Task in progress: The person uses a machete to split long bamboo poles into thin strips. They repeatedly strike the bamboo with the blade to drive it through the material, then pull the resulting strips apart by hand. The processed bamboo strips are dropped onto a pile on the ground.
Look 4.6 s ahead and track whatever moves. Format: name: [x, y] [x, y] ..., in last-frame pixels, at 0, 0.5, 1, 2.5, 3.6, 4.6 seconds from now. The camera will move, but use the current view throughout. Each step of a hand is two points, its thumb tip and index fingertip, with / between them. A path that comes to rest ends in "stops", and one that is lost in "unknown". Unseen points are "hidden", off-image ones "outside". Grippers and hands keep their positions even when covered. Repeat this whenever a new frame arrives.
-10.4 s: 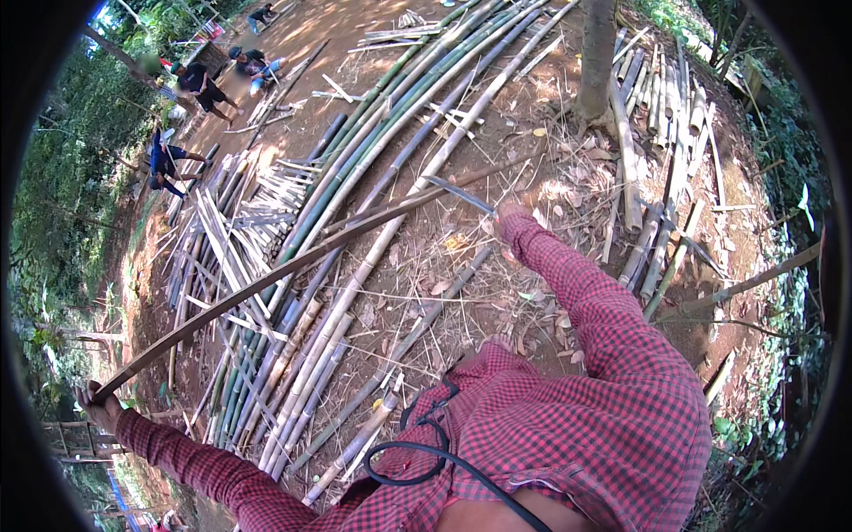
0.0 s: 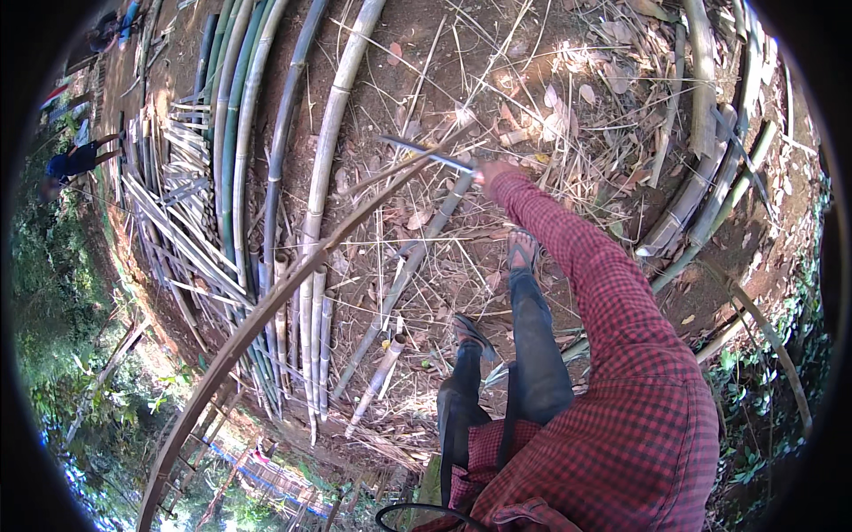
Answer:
machete with orange handle: [439, 157] [445, 147] [504, 136] [418, 431] [414, 390] [415, 373]
long split bamboo strip: hidden hidden [274, 327] [307, 512] outside [305, 521]
right hand: [480, 190]/[481, 176] [470, 179]/[476, 168] [515, 163]/[527, 155] [460, 451]/[458, 434] [461, 411]/[459, 392] [489, 388]/[481, 360]

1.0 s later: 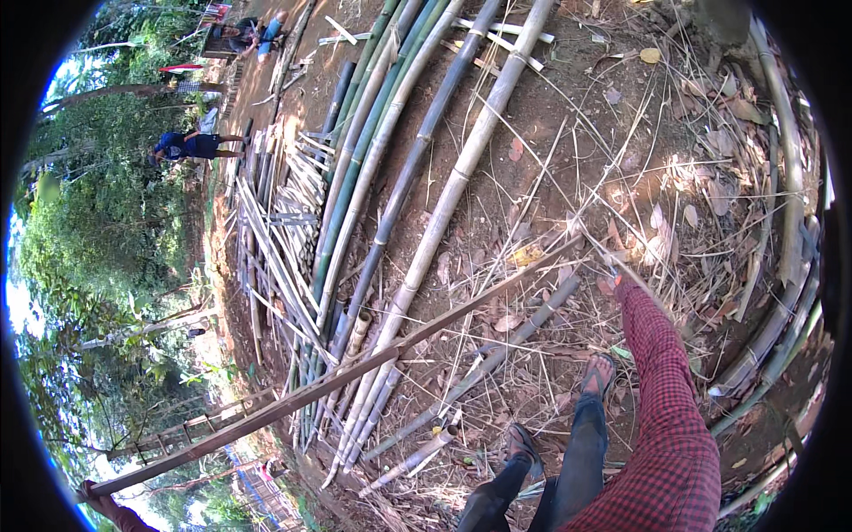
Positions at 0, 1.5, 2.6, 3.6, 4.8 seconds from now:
machete with orange handle: [603, 257] [432, 524] [445, 488] [452, 472] outside
long split bamboo strip: [333, 380] outside outside outside outside
right hand: [609, 287]/[621, 280] outside [482, 519]/[487, 502] [518, 507]/[521, 479] outside

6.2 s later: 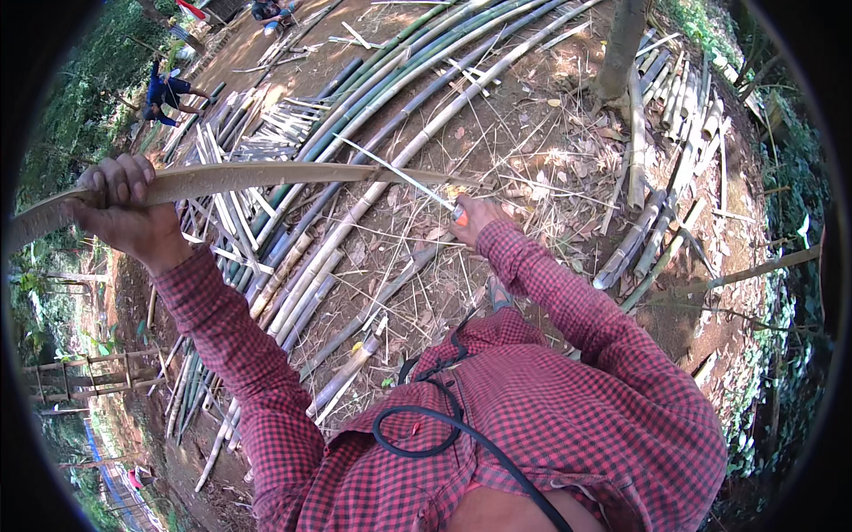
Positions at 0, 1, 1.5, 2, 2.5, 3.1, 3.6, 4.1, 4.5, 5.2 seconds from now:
machete with orange handle: [415, 184] [485, 144] [454, 15] [443, 12] [464, 83] [489, 228] [359, 259] [417, 208] [428, 196] [471, 178]
long split bamboo strip: [226, 177] [285, 100] [427, 15] [421, 45] [406, 182] [272, 364] [247, 314] [242, 290] [251, 272] [240, 256]
left hand: [62, 211]/[101, 193] [82, 68]/[96, 79] unknown
right hand: [446, 225]/[457, 202] [490, 187]/[504, 176] [434, 45]/[442, 35] [420, 40]/[435, 36] [427, 101]/[444, 103] [471, 236]/[477, 236] [424, 283]/[420, 261] [454, 250]/[457, 231] [467, 241]/[470, 220] [511, 213]/[512, 191]

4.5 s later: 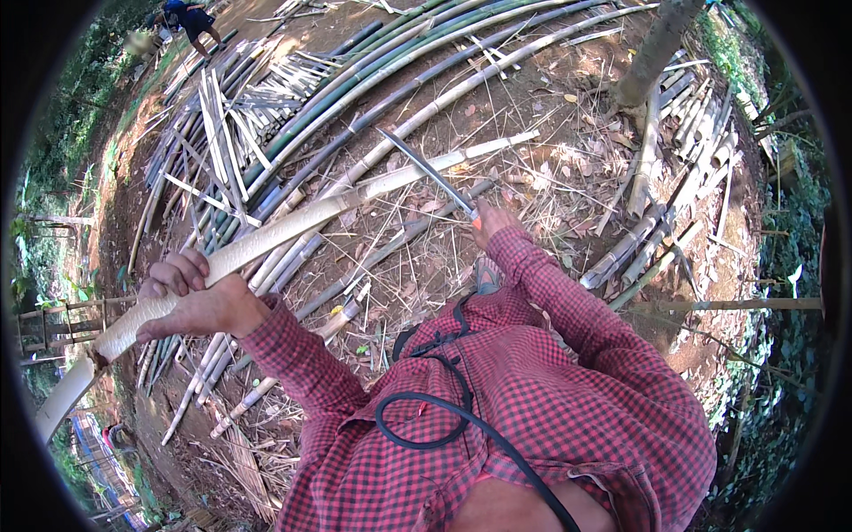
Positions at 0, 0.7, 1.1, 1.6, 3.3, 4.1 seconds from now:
machete with orange handle: [439, 180] [482, 166] [480, 151] [482, 138] [466, 119] [551, 154]
long split bamboo strip: [253, 246] [244, 229] [246, 148] [247, 87] [275, 66] [323, 58]
left hand: [136, 353]/[163, 293] [102, 330]/[135, 273] [71, 230]/[109, 180] [74, 158]/[111, 122] [110, 84]/[133, 75] [105, 32]/[121, 34]
right hand: [473, 231]/[477, 211] [517, 209]/[520, 186] [513, 200]/[516, 183] [506, 180]/[513, 170] [473, 149]/[487, 149] [542, 168]/[551, 172]

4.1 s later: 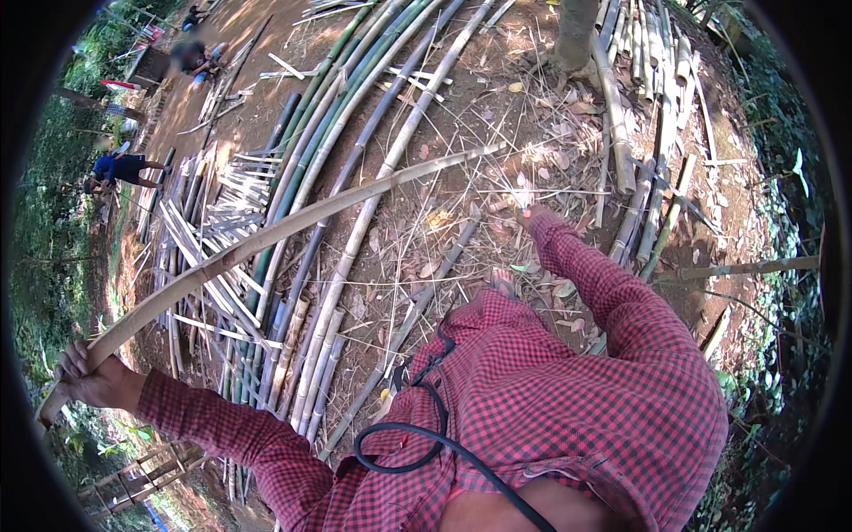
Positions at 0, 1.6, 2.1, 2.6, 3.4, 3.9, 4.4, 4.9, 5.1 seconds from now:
machete with orange handle: [523, 194] [459, 170] [493, 153] [527, 209] [597, 258] outside [483, 22] [444, 50] [396, 165]
long split bamboo strip: [240, 253] hidden hidden hidden [161, 128] [251, 70] [405, 187] [378, 219] [362, 215]
right hand: [519, 216]/[530, 212] [503, 207]/[502, 192] [511, 188]/[514, 180] [524, 236]/[531, 238] [574, 291]/[586, 293] [440, 86]/[458, 73] [434, 84]/[466, 77] [473, 122]/[494, 108] [475, 214]/[480, 188]

